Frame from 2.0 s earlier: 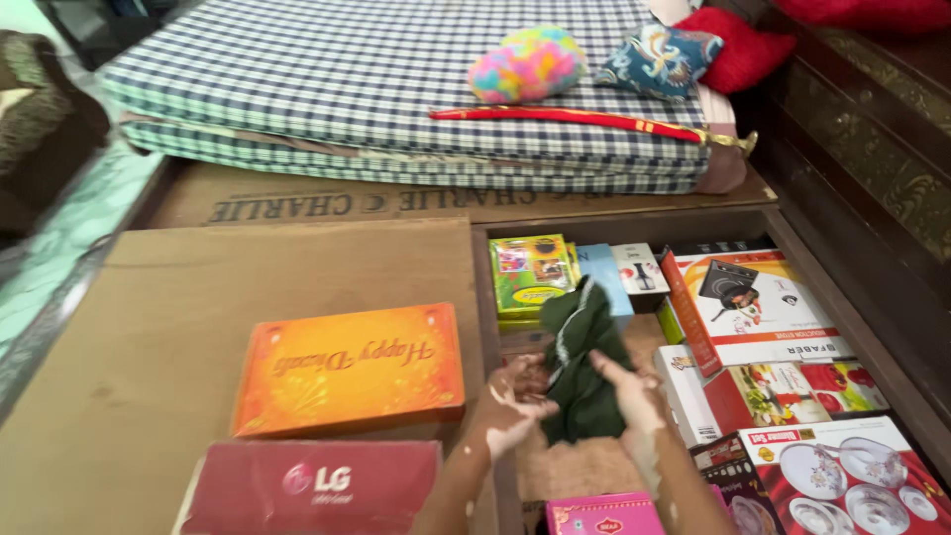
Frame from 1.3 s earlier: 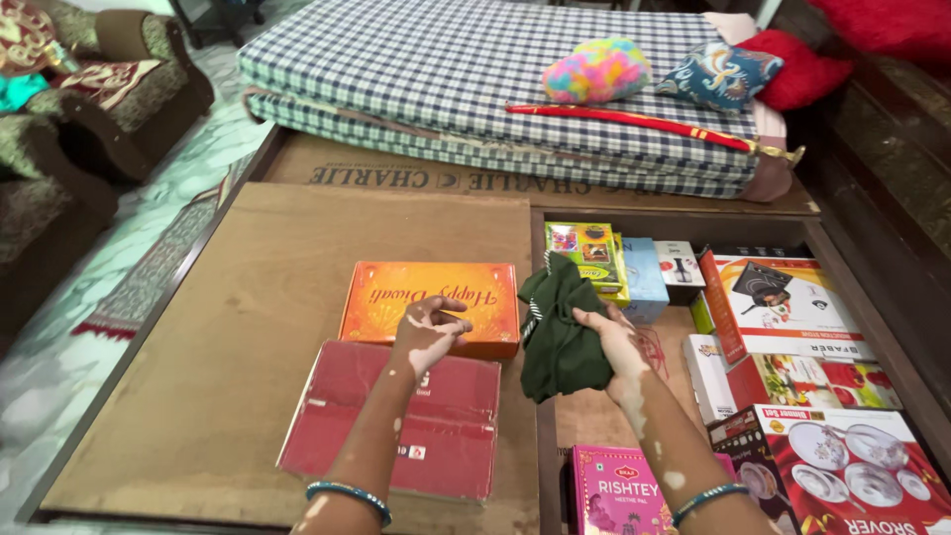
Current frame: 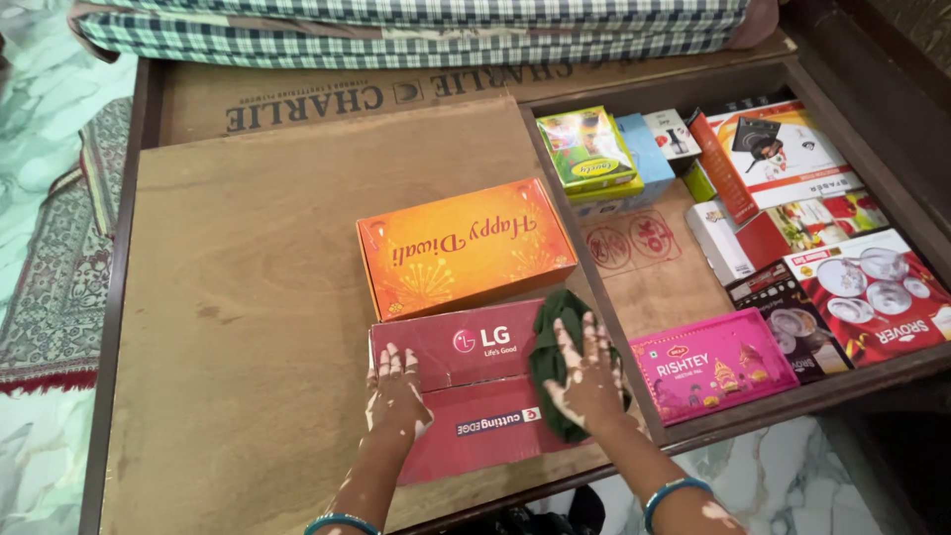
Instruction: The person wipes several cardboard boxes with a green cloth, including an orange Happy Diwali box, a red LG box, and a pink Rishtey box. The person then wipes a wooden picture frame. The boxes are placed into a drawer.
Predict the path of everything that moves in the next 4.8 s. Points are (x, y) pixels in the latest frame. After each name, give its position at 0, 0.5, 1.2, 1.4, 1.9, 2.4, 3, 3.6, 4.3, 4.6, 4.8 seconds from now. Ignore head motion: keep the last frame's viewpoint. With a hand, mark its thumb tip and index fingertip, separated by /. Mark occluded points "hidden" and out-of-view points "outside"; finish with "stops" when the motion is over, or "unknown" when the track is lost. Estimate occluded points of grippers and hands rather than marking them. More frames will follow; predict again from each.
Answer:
dark green cloth: (565, 357) (464, 356) (516, 340) (575, 338) (451, 343) (413, 399) (593, 369) (437, 468) (633, 371) (544, 386) (448, 413)
red and white LG container set box: (475, 386) (475, 386) (475, 386) (475, 386) (475, 386) (496, 393) (487, 395) (503, 382) stops
left hand: (424, 411)/(406, 350) (417, 422)/(399, 356) (409, 416)/(395, 351) (403, 413)/(393, 354) (368, 393)/(368, 349) (362, 395)/(362, 355) (395, 408)/(399, 363) (381, 421)/(388, 385) (425, 402)/(432, 370) (406, 395)/(410, 363) (380, 393)/(381, 359)
right hand: (547, 387)/(558, 321) (451, 387)/(449, 328) (500, 358)/(502, 305) (558, 342)/(577, 298) (430, 372)/(430, 314) (402, 444)/(372, 407) (571, 395)/(578, 345) (421, 518)/(384, 478) (634, 367)/(649, 334) (513, 425)/(510, 372) (422, 475)/(398, 416)

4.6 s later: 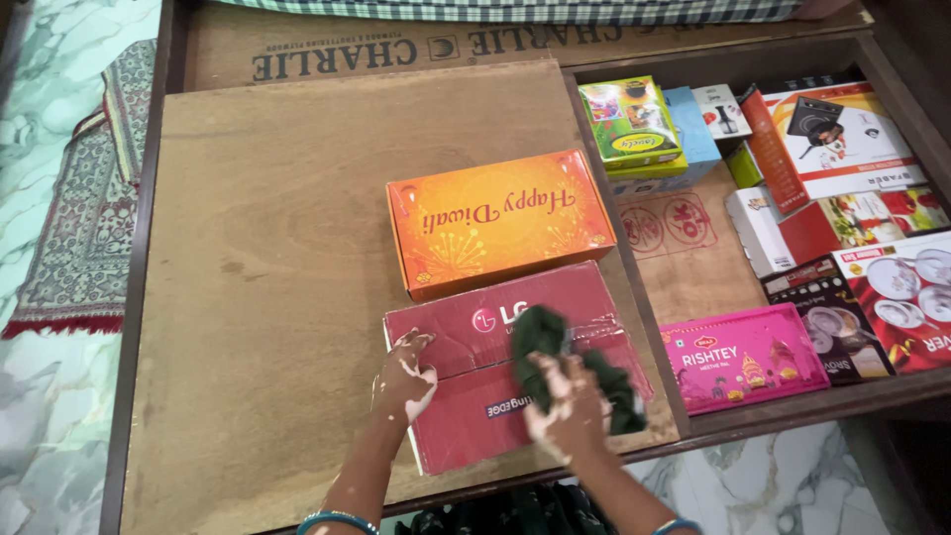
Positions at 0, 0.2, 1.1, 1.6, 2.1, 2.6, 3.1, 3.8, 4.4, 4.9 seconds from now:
dark green cloth: (569, 372) (469, 391) (613, 294) (503, 324) (596, 300) (612, 309) (632, 319) (683, 336) (648, 325) (561, 367)
red and white LG container set box: (513, 366) (510, 362) (511, 372) (515, 363) (524, 368) (522, 368) (528, 370) (549, 351) (543, 380) (552, 394)
left hand: (425, 369)/(431, 336) (399, 364)/(402, 330) (421, 335)/(419, 302) (442, 325)/(439, 297) (453, 331)/(449, 300) (446, 343)/(398, 313) (424, 324)/(384, 333) (410, 329)/(412, 358) (431, 362)/(411, 374) (407, 361)/(420, 377)
right hand: (534, 408)/(535, 355) (438, 450)/(418, 391) (568, 303)/(571, 264) (472, 377)/(459, 347) (557, 325)/(550, 278) (595, 312)/(628, 264) (618, 292)/(634, 287) (685, 298)/(716, 306) (629, 310)/(669, 273) (477, 369)/(501, 320)

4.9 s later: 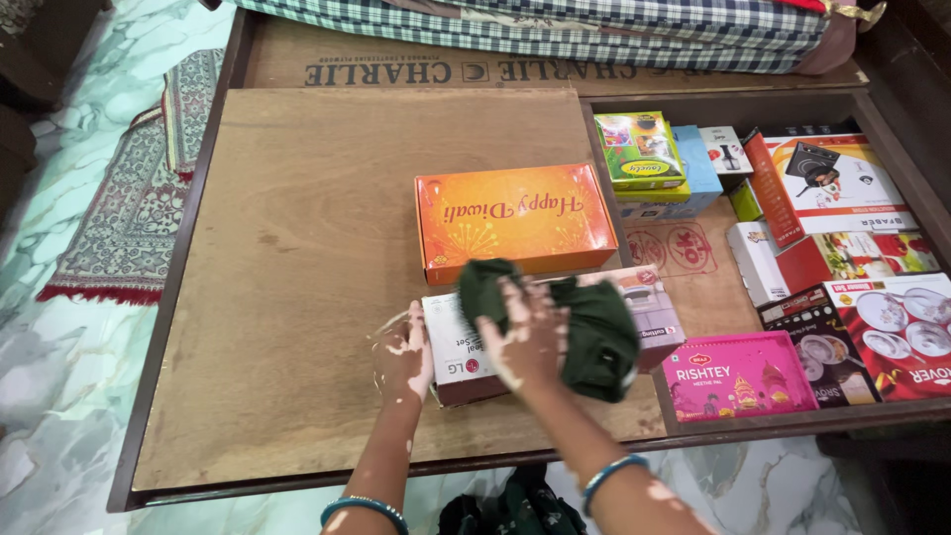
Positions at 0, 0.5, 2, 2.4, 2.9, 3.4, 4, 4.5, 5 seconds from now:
dark green cloth: (557, 327) (525, 317) (648, 316) (665, 357) (649, 408) (600, 332) (627, 440) (657, 308) (693, 314)
red and white LG container set box: (547, 336) (551, 332) (534, 329) (545, 328) (538, 336) (561, 389) (556, 374) (602, 408) (610, 410)
left hand: (417, 306)/(427, 328) (412, 298)/(383, 297) (410, 293)/(438, 292) (443, 258)/(461, 249) (479, 270)/(490, 247) (563, 272)/(498, 243) (641, 331)/(590, 280) (658, 351)/(559, 297) (696, 416)/(620, 292)
right hand: (480, 323)/(506, 281) (470, 345)/(478, 291) (634, 273)/(676, 265) (650, 298)/(683, 296) (663, 352)/(674, 364) (597, 305)/(598, 274) (629, 383)/(625, 377) (667, 288)/(662, 256) (673, 277)/(676, 250)

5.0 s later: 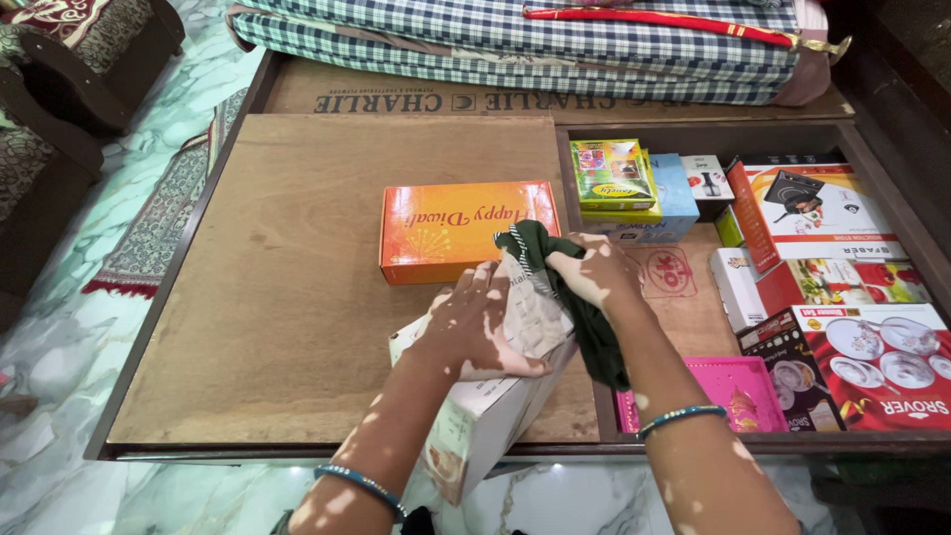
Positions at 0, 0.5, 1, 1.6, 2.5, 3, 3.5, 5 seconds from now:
dark green cloth: (572, 294) (583, 306) (584, 256) (545, 295) (558, 316) (563, 318) (588, 318) (600, 265)
red and white LG container set box: (483, 374) (477, 373) (488, 305) (447, 318) (447, 316) (454, 313) (477, 297) (559, 310)
left hand: (544, 376)/(500, 269) (571, 364)/(496, 257) (536, 338)/(486, 221) (432, 360)/(398, 248) (380, 254)/(373, 230) (352, 256)/(355, 276) (484, 231)/(475, 208) (540, 271)/(537, 254)
right hand: (548, 258)/(562, 237) (573, 259)/(564, 263) (592, 213)/(590, 201) (544, 261)/(549, 247) (565, 287)/(581, 277) (572, 292)/(586, 290) (600, 281)/(604, 271) (574, 290)/(580, 263)

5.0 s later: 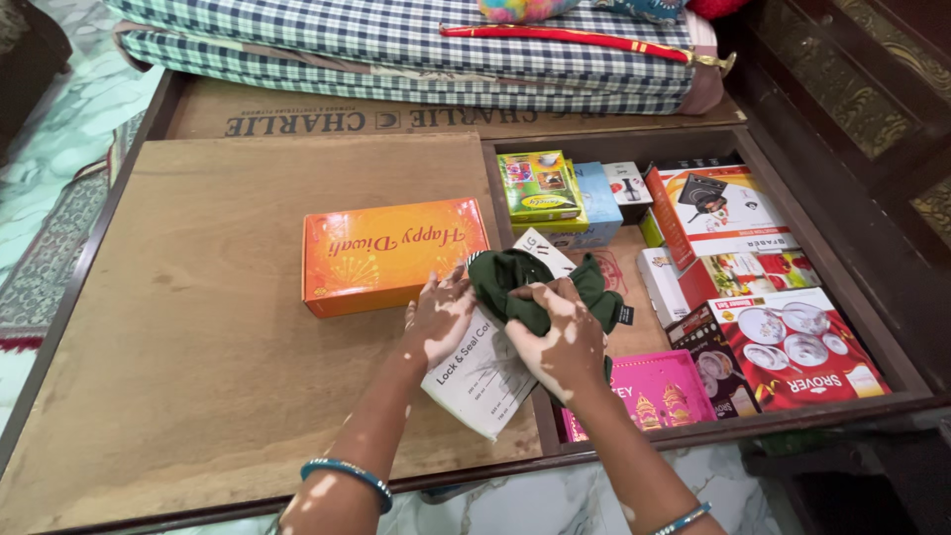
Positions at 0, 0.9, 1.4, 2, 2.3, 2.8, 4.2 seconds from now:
dark green cloth: (538, 294) (575, 312) (561, 293) (584, 342) (574, 357) (583, 349) (511, 307)
red and white LG container set box: (502, 339) (482, 328) (489, 356) (471, 362) (472, 368) (499, 366) (445, 396)
left hand: (481, 299)/(477, 280) (473, 290)/(462, 300) (472, 291)/(468, 308) (450, 322)/(445, 329) (443, 329)/(439, 330) (475, 338)/(447, 314) (473, 397)/(427, 251)
right hand: (514, 321)/(518, 293) (577, 318)/(562, 302) (543, 266)/(546, 241) (556, 279)/(547, 275) (576, 299)/(579, 298) (591, 290)/(602, 286) (451, 290)/(471, 270)

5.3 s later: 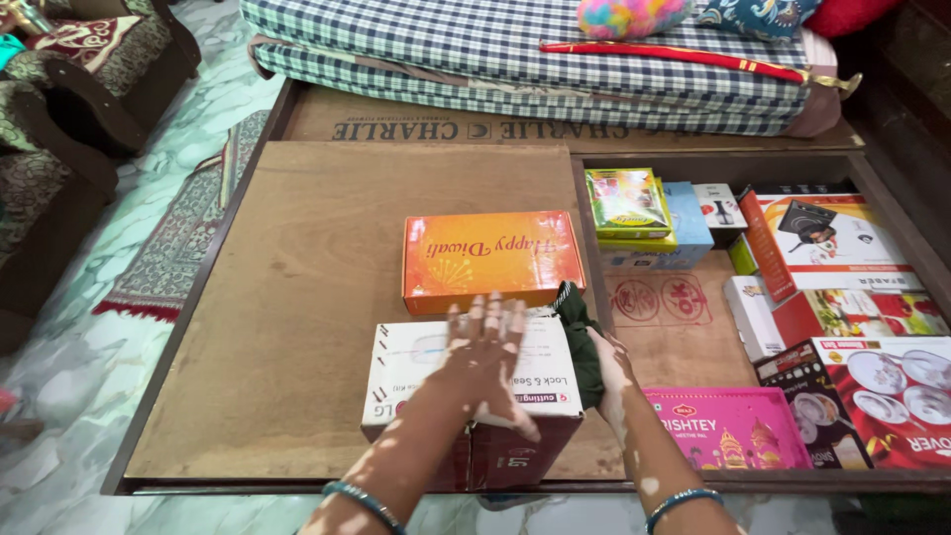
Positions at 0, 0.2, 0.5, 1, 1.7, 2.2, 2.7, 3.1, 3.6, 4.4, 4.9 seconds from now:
dark green cloth: (578, 342) (581, 335) (565, 291) (578, 340) (611, 354) (627, 368) (628, 342) (533, 268) (620, 295) (576, 295) (521, 286)
red and white LG container set box: (475, 394) (474, 397) (507, 374) (531, 393) (501, 402) (474, 398) (480, 370) (564, 338) (533, 337) (477, 341) (429, 337)
left hand: (532, 441)/(516, 300) (557, 436)/(569, 304) (539, 396)/(510, 267) (442, 456)/(433, 337) (398, 474)/(393, 356) (539, 434)/(538, 328) (574, 382)/(564, 274) (542, 366)/(512, 262) (489, 381)/(462, 255) (489, 381)/(478, 263) (425, 381)/(403, 266)
right hand: (587, 323)/(572, 320) (589, 319)/(578, 315) (570, 273)/(575, 250) (558, 344)/(564, 308) (620, 338)/(620, 327) (643, 352)/(623, 349) (644, 324)/(633, 318) (534, 262)/(533, 227) (617, 274)/(631, 254) (585, 276)/(579, 268) (527, 273)/(524, 262)

